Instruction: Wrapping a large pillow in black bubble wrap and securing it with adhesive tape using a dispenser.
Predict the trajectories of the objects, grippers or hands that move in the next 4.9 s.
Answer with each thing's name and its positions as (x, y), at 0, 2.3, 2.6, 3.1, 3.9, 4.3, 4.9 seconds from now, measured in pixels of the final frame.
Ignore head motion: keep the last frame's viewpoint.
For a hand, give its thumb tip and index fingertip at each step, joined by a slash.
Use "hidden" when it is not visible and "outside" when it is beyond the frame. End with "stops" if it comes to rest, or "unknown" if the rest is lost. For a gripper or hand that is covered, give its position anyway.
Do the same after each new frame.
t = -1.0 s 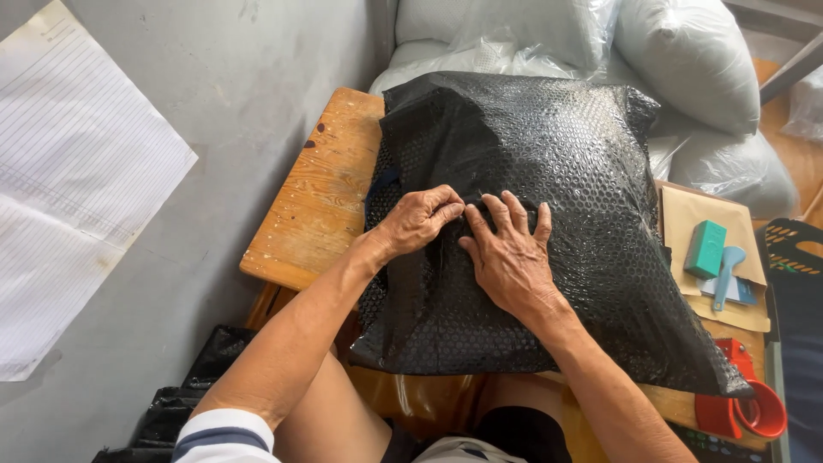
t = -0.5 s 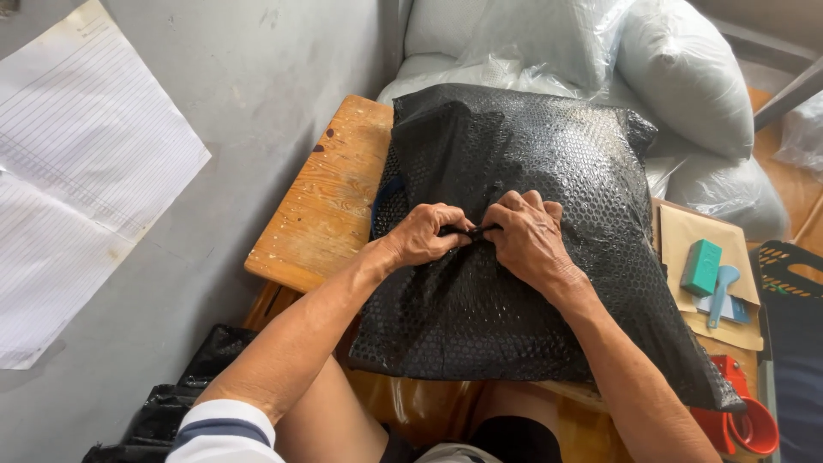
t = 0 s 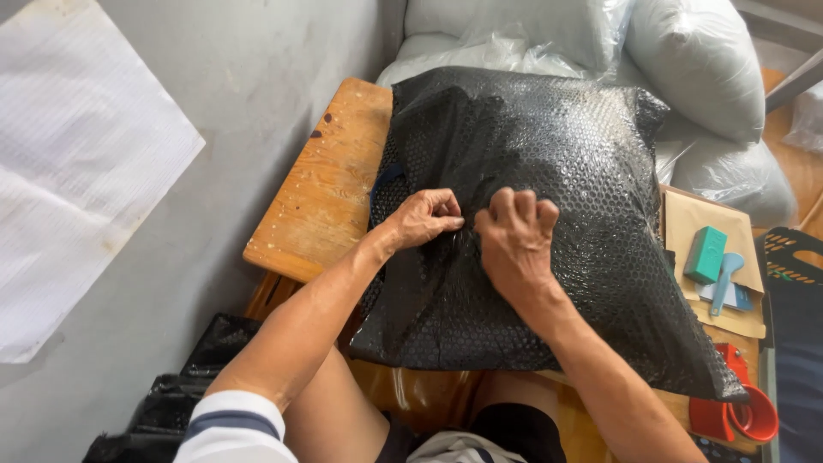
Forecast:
pillow wrapped in black bubble wrap: (525, 221) (518, 218) (523, 225) (530, 225) (529, 229) (532, 227) (547, 222)
red tape dispenser: (733, 405) (733, 405) (733, 405) (733, 405) (733, 405) (722, 384) outside
left hand: (461, 225)/(461, 218) (389, 397)/(394, 399) (478, 133)/(465, 123) (466, 175)/(464, 159) (493, 216)/(480, 203) (492, 208)/(486, 207) (576, 303)/(600, 246)
right hand: (483, 228)/(494, 233) (456, 247)/(474, 220) (456, 248)/(472, 219) (454, 247)/(472, 220) (624, 266)/(640, 235) (701, 398)/(723, 398) outside

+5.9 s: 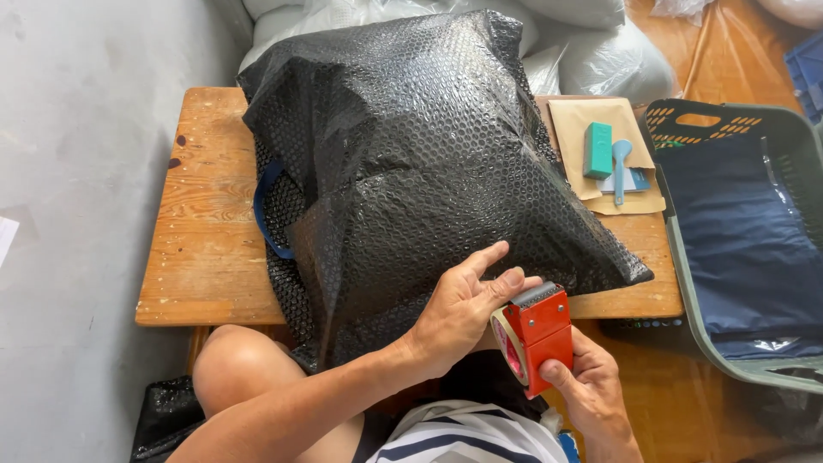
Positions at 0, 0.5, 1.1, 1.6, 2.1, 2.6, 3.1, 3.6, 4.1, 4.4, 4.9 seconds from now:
red tape dispenser: (534, 338) (524, 343) (512, 344) (504, 349) (503, 347) (508, 347) (501, 351) (497, 354) (502, 352) (503, 351) (517, 388)
left hand: (516, 271)/(505, 242) (516, 278)/(497, 255) (494, 270)/(477, 245) (493, 263)/(473, 236) (490, 252)/(480, 241) (493, 264)/(474, 238) (493, 267)/(484, 245) (494, 266)/(475, 237) (496, 266)/(473, 230) (508, 293)/(479, 230) (530, 320)/(548, 310)
right hand: (547, 363)/(530, 333) (538, 367)/(522, 335) (516, 364)/(500, 343) (509, 364)/(497, 346) (506, 364)/(492, 350) (512, 359)/(494, 343) (502, 363)/(487, 353) (500, 366)/(486, 354) (503, 365)/(488, 352) (504, 358)/(489, 348) (524, 374)/(498, 371)

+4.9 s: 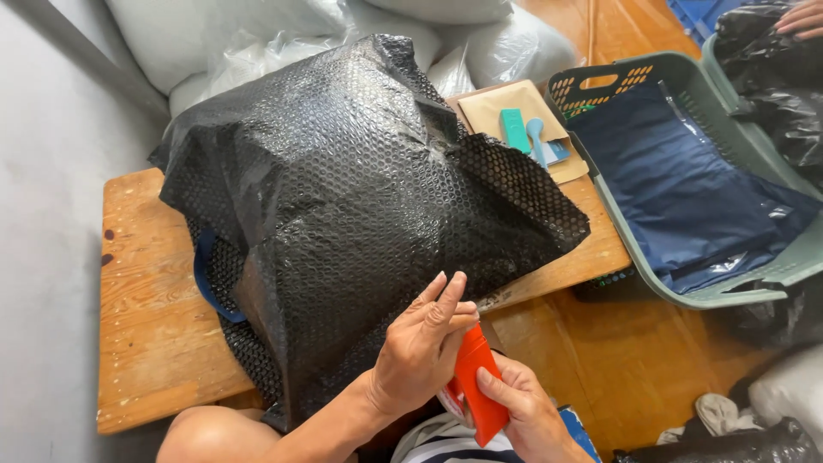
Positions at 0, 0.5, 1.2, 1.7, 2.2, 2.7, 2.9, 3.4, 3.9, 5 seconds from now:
red tape dispenser: (473, 383) (602, 305) (555, 245) stops
piece of clear adhesive tape: (473, 309) (470, 293) (390, 250) (402, 281) (311, 248) (310, 199) (286, 219) (257, 234) (261, 236) (266, 235)
left hand: (461, 316)/(472, 301) (474, 349)/(448, 265) (277, 263)/(363, 224) (297, 292)/(362, 229) (309, 299)/(223, 213) (272, 240)/(254, 210) (281, 243)/(279, 226) (279, 239)/(277, 227) (271, 248)/(266, 224) (257, 251)/(254, 229)
right hand: (477, 367)/(456, 371) (595, 304)/(595, 312) (618, 229)/(625, 222) (429, 262)/(422, 256) (346, 233)/(350, 227) (314, 196)/(316, 189) (286, 217)/(289, 207) (256, 232)/(258, 220) (260, 233)/(261, 221) (272, 243)/(269, 224)

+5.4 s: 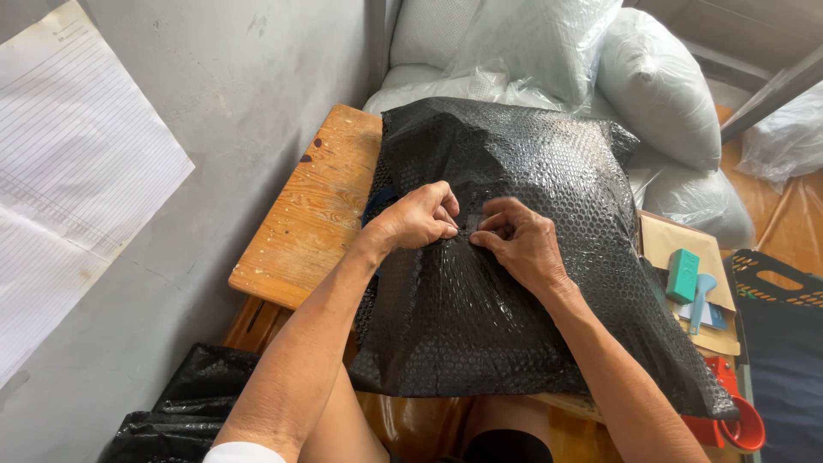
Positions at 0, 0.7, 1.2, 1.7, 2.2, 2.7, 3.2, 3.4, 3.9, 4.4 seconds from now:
piece of clear adhesive tape: (473, 228) (461, 229) (455, 230) (457, 232) (455, 232) (465, 237) (497, 219) hidden hidden hidden
left hand: (454, 237)/(457, 219) (451, 240)/(449, 221) (445, 239)/(442, 220) (449, 239)/(443, 218) (452, 243)/(445, 223) (471, 233)/(435, 213) (487, 238)/(482, 225) (514, 271)/(491, 232) (515, 280)/(469, 237) (530, 307)/(485, 243)
right hand: (475, 238)/(484, 206) (468, 241)/(483, 194) (461, 229)/(491, 174) (454, 213)/(492, 171) (462, 247)/(478, 222) (468, 247)/(486, 205) (514, 221)/(503, 209) (551, 245)/(559, 222) (560, 269)/(597, 236) (561, 267)/(603, 235)

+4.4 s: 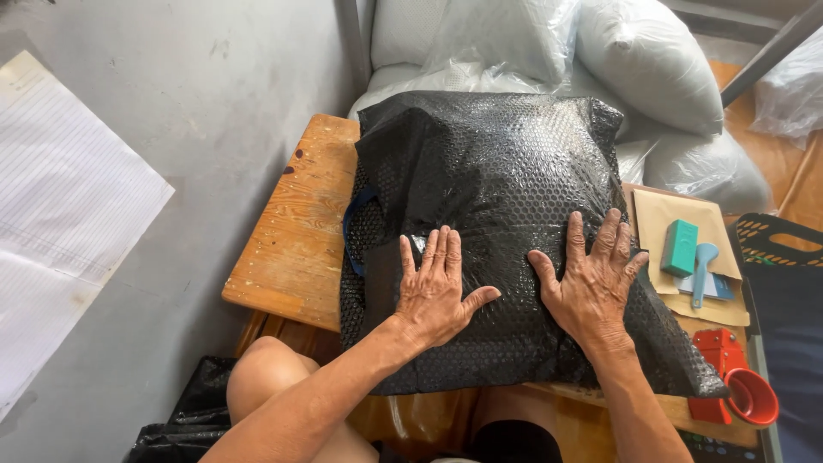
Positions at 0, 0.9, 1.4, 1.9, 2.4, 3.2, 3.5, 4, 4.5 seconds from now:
pillow wrapped in black bubble wrap: (495, 242) (497, 245) (497, 242) (498, 234) (493, 237) (496, 221) (497, 213) stops
left hand: (501, 296)/(456, 236) (507, 293)/(463, 224) (505, 292)/(457, 220) (459, 271)/(436, 211) (396, 235)/(340, 204) (406, 254)/(350, 164) (413, 269)/(385, 170) (465, 308)/(460, 286) (493, 318)/(484, 295)
right hand: (532, 253)/(576, 216) (556, 257)/(624, 201) (579, 276)/(602, 223) (539, 286)/(593, 253) (423, 335)/(434, 276) (557, 292)/(606, 232) (549, 301)/(603, 246) (500, 302)/(509, 283) (503, 313)/(514, 294)

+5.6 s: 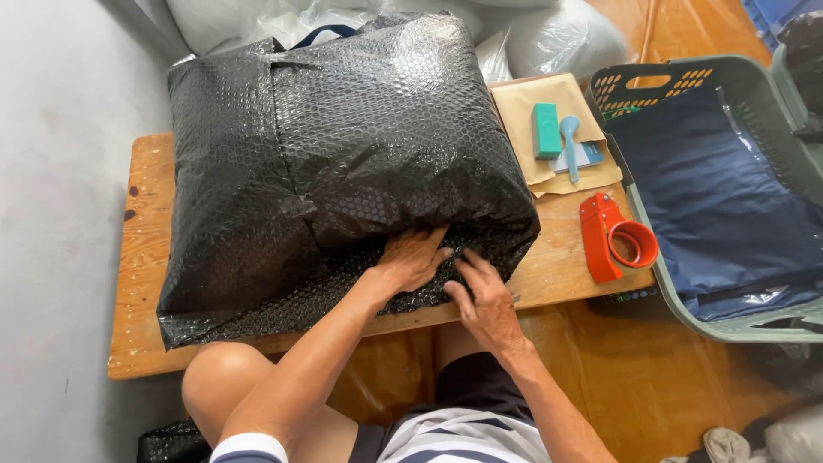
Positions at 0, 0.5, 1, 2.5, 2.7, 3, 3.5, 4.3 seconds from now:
pillow wrapped in black bubble wrap: (341, 174) (344, 166) (364, 162) (342, 171) (341, 178) stops
red tape dispenser: (615, 238) (615, 238) (615, 238) (613, 237) (615, 228) (610, 232) (530, 351) (483, 360)
left hand: (448, 249)/(448, 224) (440, 264)/(437, 237) (248, 270)/(251, 279) (317, 248)/(280, 265) (334, 254)/(307, 288) (395, 260)/(372, 274) (455, 285)/(480, 299) (467, 298)/(460, 285)
right hand: (448, 281)/(458, 258) (474, 235)/(486, 227) (474, 235)/(490, 228) (588, 254)/(620, 243) (577, 242)/(617, 238) (585, 244)/(606, 252) (548, 353)/(528, 334) (489, 372)/(475, 366)

